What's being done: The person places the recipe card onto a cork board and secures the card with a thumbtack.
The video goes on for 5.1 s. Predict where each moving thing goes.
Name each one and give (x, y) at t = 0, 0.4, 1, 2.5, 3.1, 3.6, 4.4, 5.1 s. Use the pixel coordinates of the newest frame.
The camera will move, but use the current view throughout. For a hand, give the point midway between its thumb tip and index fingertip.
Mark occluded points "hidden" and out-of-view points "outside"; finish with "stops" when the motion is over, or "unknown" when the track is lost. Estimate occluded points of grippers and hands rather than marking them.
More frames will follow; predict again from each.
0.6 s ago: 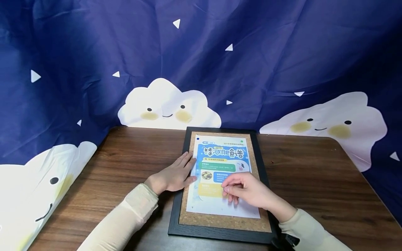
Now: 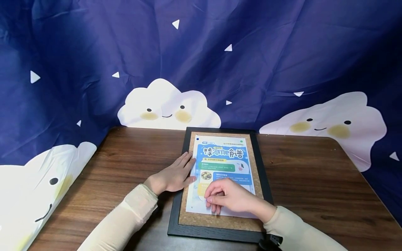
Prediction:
purple thumbtack: (205, 199) (197, 205) (191, 207) hidden (192, 206) stops
small reddish thumbtack: (273, 162) (273, 162) (273, 162) (273, 162) (273, 162) (273, 162) (274, 162) (270, 181)
right hand: (211, 200) (202, 206) (196, 208) (196, 205) (223, 183) (278, 161) (280, 160) (274, 181)

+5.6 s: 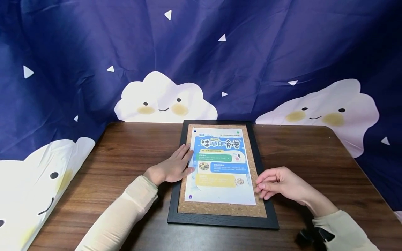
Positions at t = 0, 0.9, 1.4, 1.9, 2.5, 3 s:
small reddish thumbtack: (257, 185) (250, 200) (249, 201) hidden hidden hidden
right hand: (262, 185) (255, 202) (252, 201) (253, 201) (254, 201) (258, 199)

